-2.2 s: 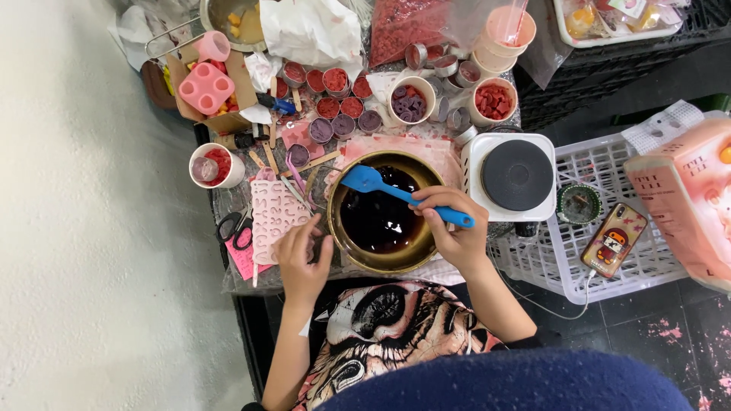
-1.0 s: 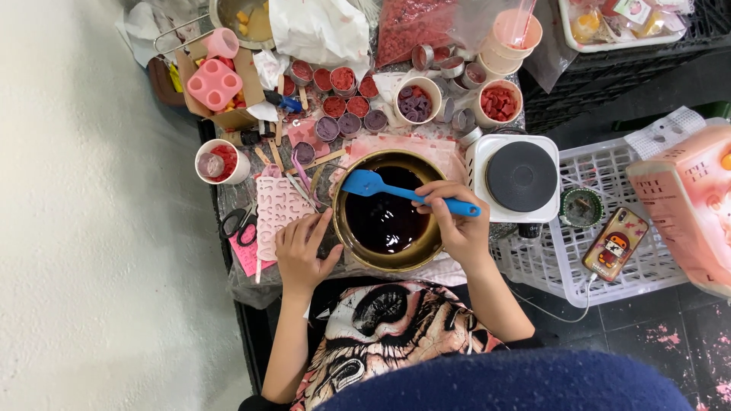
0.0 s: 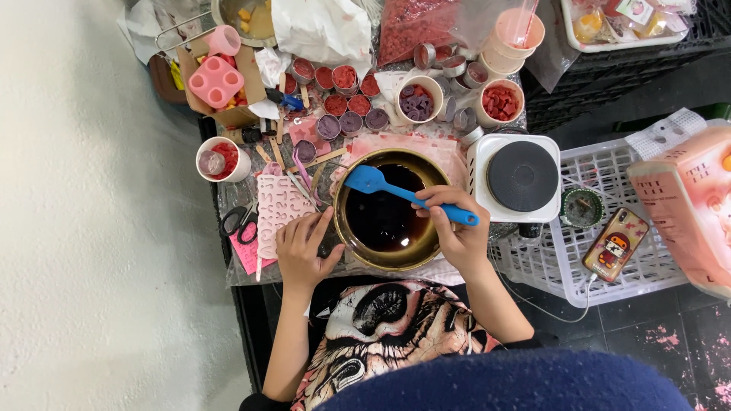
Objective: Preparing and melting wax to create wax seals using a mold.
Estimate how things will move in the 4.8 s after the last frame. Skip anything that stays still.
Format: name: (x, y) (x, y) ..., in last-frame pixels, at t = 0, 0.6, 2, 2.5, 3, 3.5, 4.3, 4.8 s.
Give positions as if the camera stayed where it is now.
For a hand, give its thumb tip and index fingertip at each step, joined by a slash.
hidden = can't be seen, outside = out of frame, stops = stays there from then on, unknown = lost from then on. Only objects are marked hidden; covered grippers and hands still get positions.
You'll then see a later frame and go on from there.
blue silicone spatula: (409, 196) (419, 204) (402, 203) (400, 205) (407, 215) stops
left hand: (346, 240)/(330, 208) (346, 242)/(329, 208) (347, 241)/(330, 206) (347, 241)/(329, 207) (348, 241)/(330, 207) (348, 241)/(330, 207) (350, 247)/(329, 207) (345, 248)/(344, 235)
right hand: (434, 204)/(429, 202) (440, 205)/(437, 204) (430, 206)/(428, 204) (430, 206)/(428, 203) (434, 212)/(434, 211) (435, 212)/(434, 210) (433, 216)/(430, 213) (441, 217)/(436, 217)

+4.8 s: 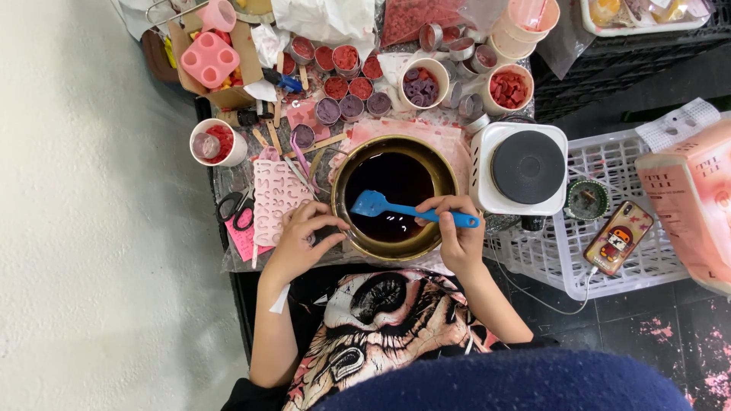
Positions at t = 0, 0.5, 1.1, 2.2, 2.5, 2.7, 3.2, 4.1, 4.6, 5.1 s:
blue silicone spatula: (412, 211) (412, 209) (412, 209) (410, 220) (399, 245) (408, 247) (404, 202) (418, 187) (413, 177) (438, 170)
left hand: (343, 240)/(342, 227) (342, 245)/(342, 234) (348, 246)/(342, 235) (330, 216)/(335, 206) (359, 253)/(321, 198) (361, 252)/(324, 198) (357, 245)/(324, 199) (353, 239)/(325, 198) (353, 238)/(326, 199) (356, 234)/(326, 204)
right hand: (444, 211)/(437, 211) (445, 207)/(440, 206) (447, 206)/(440, 205) (441, 224)/(436, 220) (420, 277)/(414, 254) (425, 268)/(423, 254) (440, 196)/(430, 195) (450, 190)/(442, 185) (452, 186)/(440, 181) (452, 166)/(457, 166)

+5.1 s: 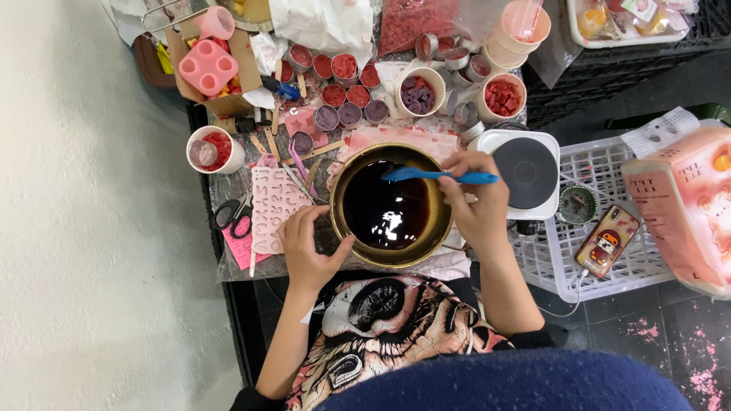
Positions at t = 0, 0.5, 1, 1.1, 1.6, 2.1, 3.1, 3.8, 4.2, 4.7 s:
blue silicone spatula: (437, 175) (444, 154) (416, 150) (413, 150) (388, 148) (395, 145) (389, 152) (392, 147) (391, 149) (380, 184)
right hand: (451, 171)/(456, 171) (454, 136)/(457, 136) (427, 153)/(431, 139) (425, 150)/(426, 137) (397, 145)/(396, 133) (404, 137)/(405, 124) (396, 153)/(396, 139) (400, 142)/(400, 131) (402, 140)/(402, 129) (392, 190)/(386, 178)

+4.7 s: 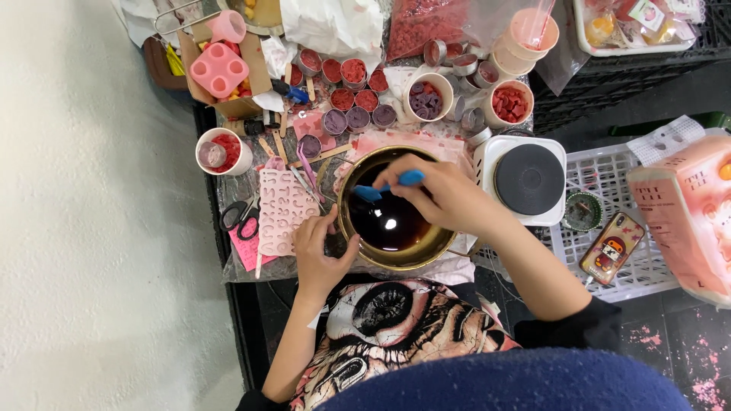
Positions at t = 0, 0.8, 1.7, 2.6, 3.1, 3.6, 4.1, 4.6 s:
blue silicone spatula: (386, 186) (413, 239) (423, 237) (423, 236) (432, 234) (435, 240) (428, 220) (441, 235)
left hand: (355, 237)/(336, 208) (386, 215)/(355, 156) (355, 172)/(350, 163) (374, 203)/(360, 200) (365, 208)/(375, 199) (373, 216)/(371, 203) (351, 224)/(354, 215) (326, 208)/(333, 183)
right hand: (398, 192)/(392, 180) (419, 263)/(433, 259) (434, 259)/(443, 253) (432, 260)/(441, 254) (443, 258)/(453, 252) (458, 249)/(454, 257) (447, 225)/(443, 238) (467, 232)/(460, 245)

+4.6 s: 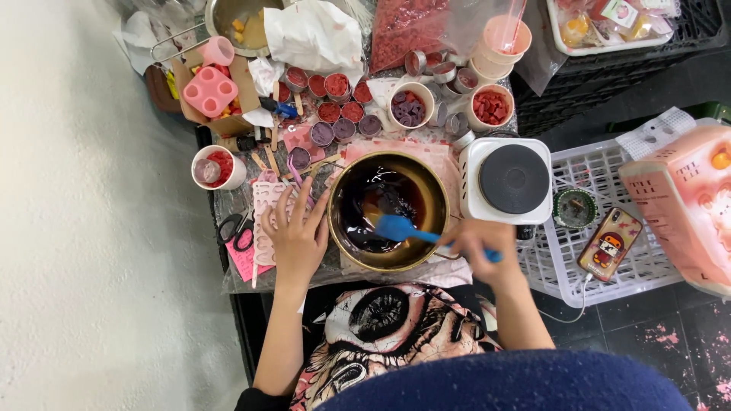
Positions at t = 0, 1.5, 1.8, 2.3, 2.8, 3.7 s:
blue silicone spatula: (434, 237) (438, 247) (421, 246) (443, 240) (448, 222) (421, 225)
left hand: (322, 216)/(327, 192) (340, 248)/(319, 240) (339, 248)/(319, 238) (337, 247)/(319, 239) stops
right hand: (458, 233)/(453, 247) (466, 247)/(457, 261) (441, 251)/(438, 255) (461, 230)/(454, 244) (461, 222)/(452, 233) (429, 244)/(428, 244)

